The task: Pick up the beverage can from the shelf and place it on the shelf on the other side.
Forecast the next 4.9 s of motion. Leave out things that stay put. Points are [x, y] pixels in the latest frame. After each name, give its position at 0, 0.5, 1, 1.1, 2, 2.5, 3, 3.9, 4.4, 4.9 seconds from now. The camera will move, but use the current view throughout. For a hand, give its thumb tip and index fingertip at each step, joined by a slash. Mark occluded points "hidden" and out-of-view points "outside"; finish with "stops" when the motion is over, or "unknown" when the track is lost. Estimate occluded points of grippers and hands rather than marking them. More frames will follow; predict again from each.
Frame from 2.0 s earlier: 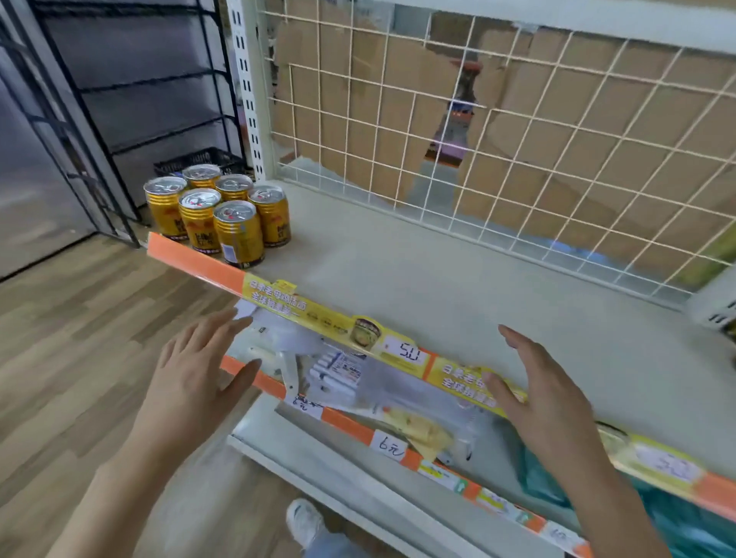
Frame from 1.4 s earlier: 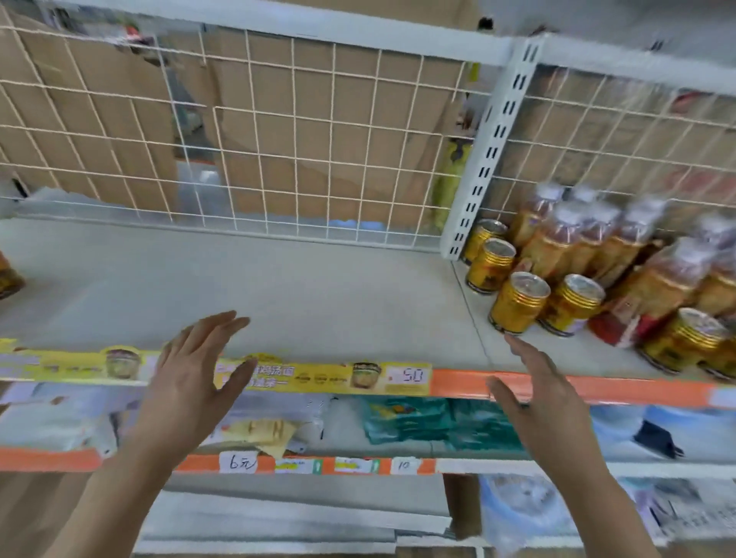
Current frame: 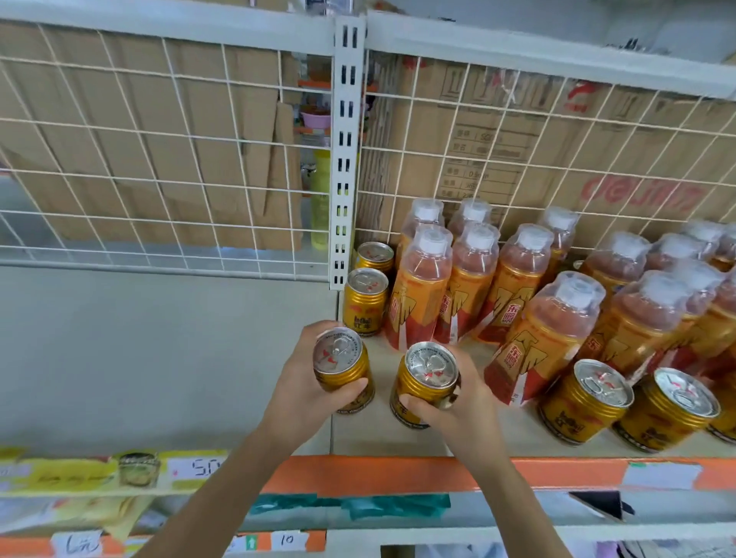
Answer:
gold beverage can: [343, 368] [14, 397] outside outside outside outside stops
gold beverage can: [424, 383] [272, 373] outside outside outside outside outside stops
left hand: [362, 385]/[342, 330] [81, 404]/[43, 344] outside outside outside outside outside outside/[32, 385] [309, 493]/[317, 426] [492, 423]/[495, 374]
right hand: [400, 400]/[431, 346] [253, 397]/[286, 331] outside outside outside outside outside [310, 486]/[351, 433] outside outside

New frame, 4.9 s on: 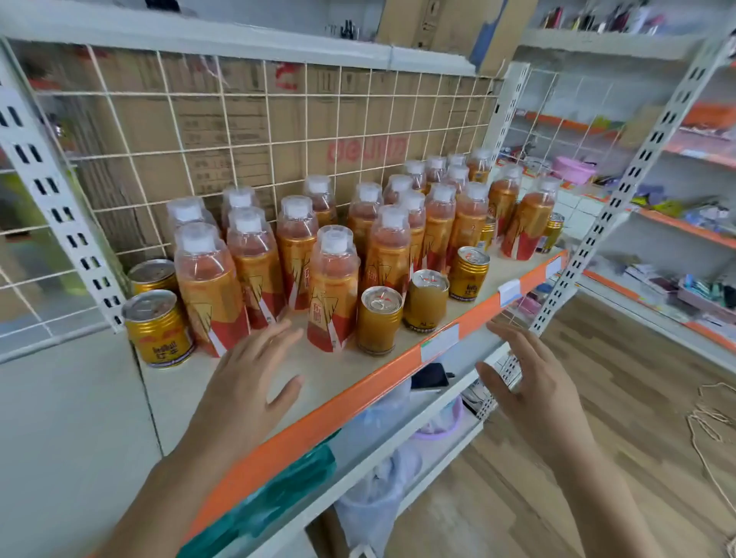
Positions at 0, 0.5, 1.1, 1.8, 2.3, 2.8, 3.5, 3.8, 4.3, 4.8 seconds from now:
gold beverage can: [379, 320] [379, 320] [376, 318] [332, 368] outside hidden hidden hidden hidden hidden
gold beverage can: [427, 300] [427, 300] [428, 297] [436, 304] [199, 458] outside outside hidden hidden hidden
left hand: [304, 372]/[301, 332] [395, 324]/[376, 293] [396, 327]/[351, 307] [361, 377]/[314, 353] outside unknown
right hand: [475, 362]/[484, 325] [457, 311]/[459, 281] [419, 317]/[415, 270] [430, 337]/[415, 282] [188, 534]/[162, 419] outside unknown

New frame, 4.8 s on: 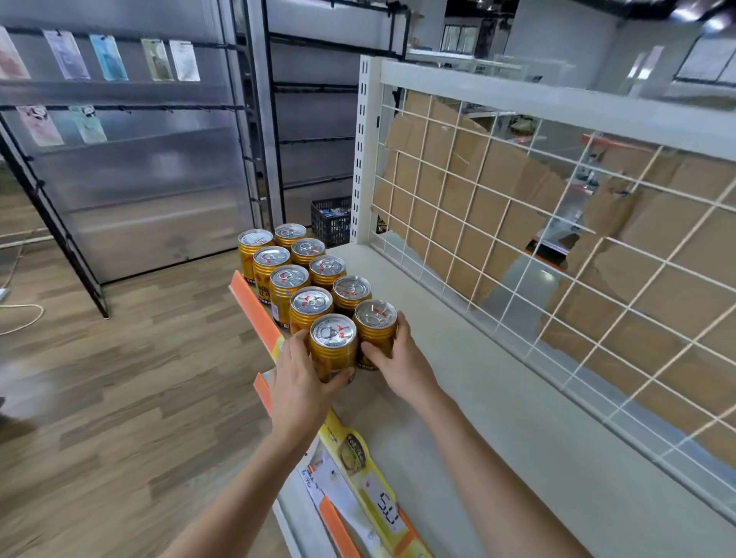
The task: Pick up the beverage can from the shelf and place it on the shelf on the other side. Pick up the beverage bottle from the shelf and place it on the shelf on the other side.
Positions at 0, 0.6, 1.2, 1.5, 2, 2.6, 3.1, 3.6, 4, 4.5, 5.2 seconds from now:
orange drink bottle with clear cap: hidden hidden hidden hidden hidden hidden hidden outside [448, 430] [403, 401] [402, 395]
orange drink bottle with clear cap: hidden hidden hidden hidden hidden hidden hidden outside [536, 448] [462, 367] [456, 356]
left hand: [349, 369]/[313, 330] [275, 492]/[278, 432] outside outside unknown
right hand: [361, 339]/[397, 306] outside/[514, 520] unknown

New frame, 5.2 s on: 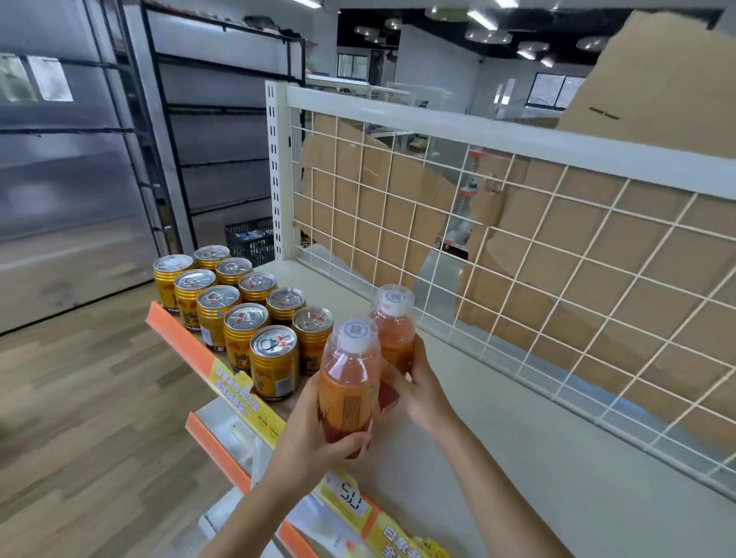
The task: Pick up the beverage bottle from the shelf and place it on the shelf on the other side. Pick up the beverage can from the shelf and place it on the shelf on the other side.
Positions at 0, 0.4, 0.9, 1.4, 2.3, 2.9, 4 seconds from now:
gold beverage can: outside outside outside outside outside [687, 541] outside
left hand: [375, 439]/[346, 371] [377, 414]/[348, 336] outside/[607, 481] outside outside outside/[706, 512] outside
right hand: [367, 359]/[390, 329] [503, 446]/[525, 398] outside outside outside outside outside/[531, 499]

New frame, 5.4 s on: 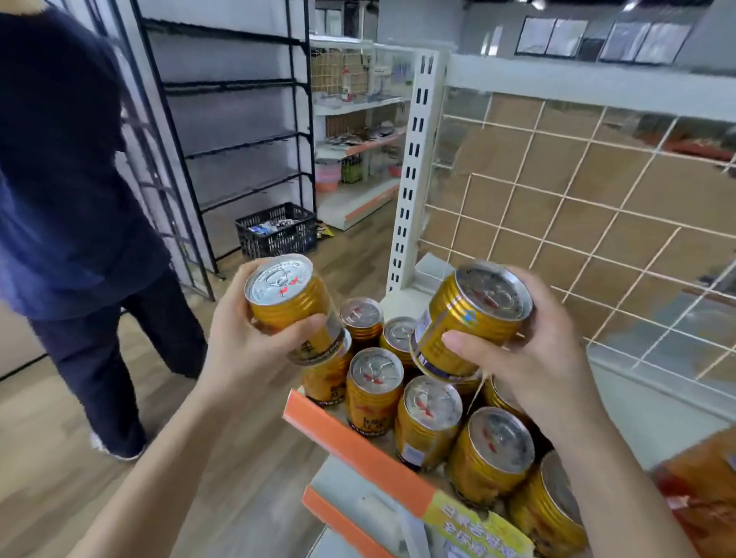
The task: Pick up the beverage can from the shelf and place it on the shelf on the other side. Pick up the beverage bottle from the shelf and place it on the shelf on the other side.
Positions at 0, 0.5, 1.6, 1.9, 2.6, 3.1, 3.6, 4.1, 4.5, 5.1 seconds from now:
gold beverage can: [293, 308] [377, 258] [385, 294] stops
gold beverage can: [469, 321] [441, 261] [428, 313] stops
left hand: [325, 324]/[299, 265] [395, 270]/[388, 230] [377, 298]/[389, 257] [428, 387]/[450, 343] outside unknown
right hand: [436, 347]/[468, 272] [420, 266]/[451, 232] [455, 322]/[480, 292] [584, 518]/[605, 460] unknown

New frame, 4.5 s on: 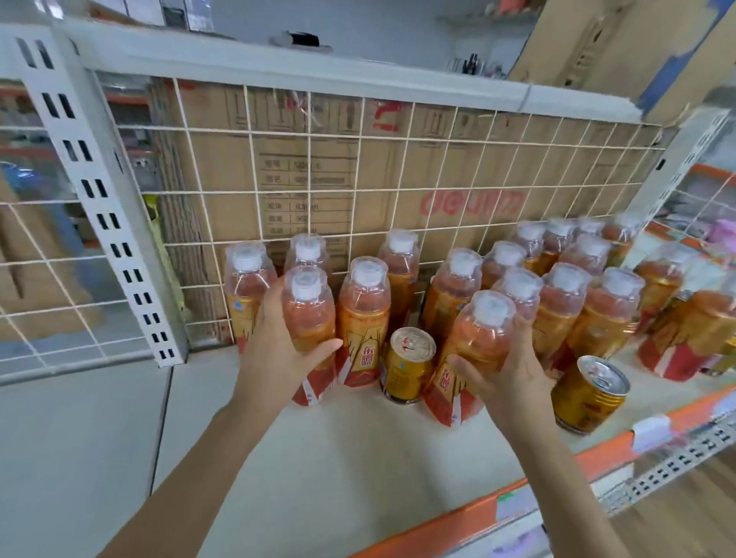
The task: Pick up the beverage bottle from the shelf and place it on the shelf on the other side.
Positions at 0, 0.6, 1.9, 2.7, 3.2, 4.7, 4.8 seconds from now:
orange drink bottle with clear cap: [309, 335] [262, 390] outside hidden hidden hidden hidden
orange drink bottle with clear cap: [469, 358] [410, 413] outside hidden hidden hidden hidden
orange drink bottle with clear cap: [250, 293] [250, 293] [250, 293] [250, 293] [250, 293] [261, 309] [259, 311]
left hand: [342, 343]/[293, 275] [296, 397]/[237, 326] unknown
right hand: [446, 363]/[496, 313] [394, 426]/[424, 357] outside outside outside [334, 306]/[378, 252] [334, 308]/[374, 264]

